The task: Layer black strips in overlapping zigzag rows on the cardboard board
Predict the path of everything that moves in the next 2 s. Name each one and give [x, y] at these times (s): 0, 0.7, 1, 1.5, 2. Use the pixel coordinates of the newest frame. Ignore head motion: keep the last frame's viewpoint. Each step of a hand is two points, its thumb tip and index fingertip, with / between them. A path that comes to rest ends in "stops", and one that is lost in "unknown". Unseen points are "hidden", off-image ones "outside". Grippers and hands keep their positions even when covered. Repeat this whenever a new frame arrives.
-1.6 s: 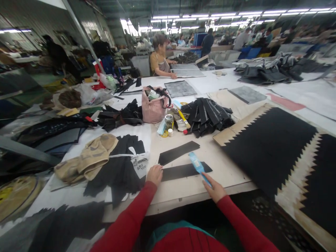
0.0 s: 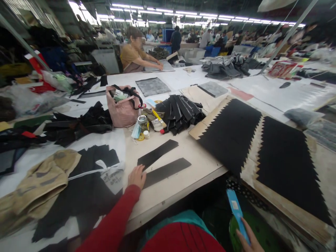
black pointed fabric strip: [165, 172] [164, 172] [165, 170] [195, 172] [289, 200]
left hand: [144, 173]/[144, 167] [145, 172]/[145, 166] [148, 171]/[147, 164] [189, 174]/[188, 171] [265, 184]/[264, 182]

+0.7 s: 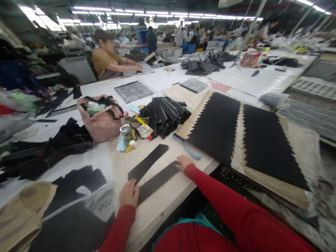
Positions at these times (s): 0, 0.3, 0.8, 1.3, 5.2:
black pointed fabric strip: [157, 182] [158, 180] [188, 175] [275, 180] [273, 191]
left hand: [136, 187]/[135, 181] [139, 186]/[138, 178] [182, 178]/[181, 175] [253, 170]/[252, 168] [254, 179]/[256, 178]
right hand: [177, 163]/[178, 158] [179, 163]/[180, 160] [206, 169]/[202, 168] unknown

